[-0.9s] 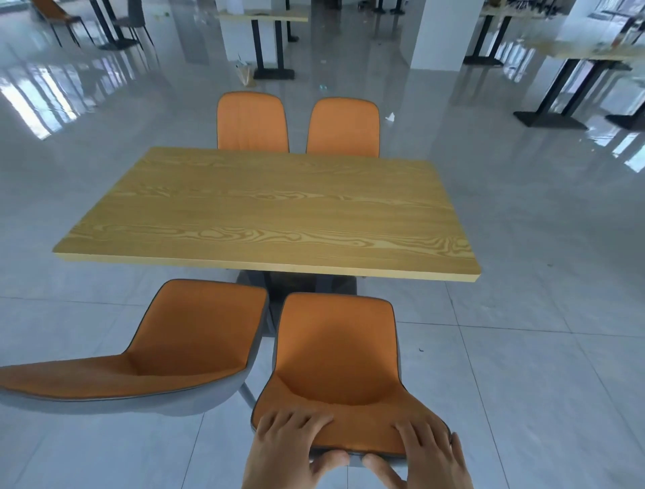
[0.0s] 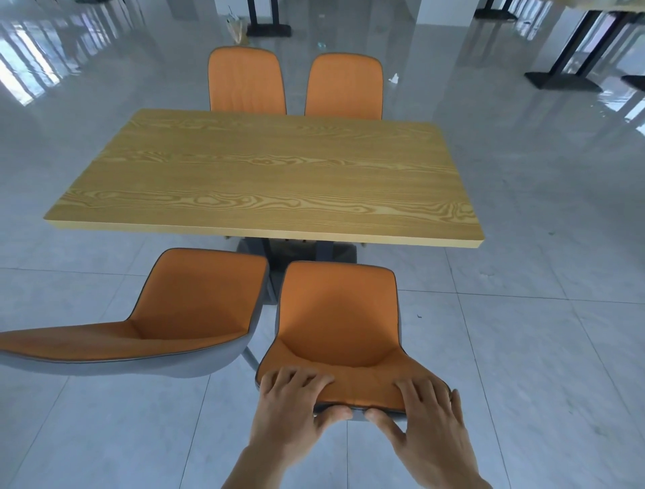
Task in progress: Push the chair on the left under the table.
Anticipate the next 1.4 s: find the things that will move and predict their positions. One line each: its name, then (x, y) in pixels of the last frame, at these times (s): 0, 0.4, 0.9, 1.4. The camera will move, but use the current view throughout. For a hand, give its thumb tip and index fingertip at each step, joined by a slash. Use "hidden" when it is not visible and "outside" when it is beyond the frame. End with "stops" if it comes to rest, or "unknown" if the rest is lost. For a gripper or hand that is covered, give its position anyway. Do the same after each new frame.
left hand: (350, 406)/(332, 377) (364, 403)/(343, 374) stops
right hand: (372, 410)/(393, 387) (386, 403)/(405, 376) stops

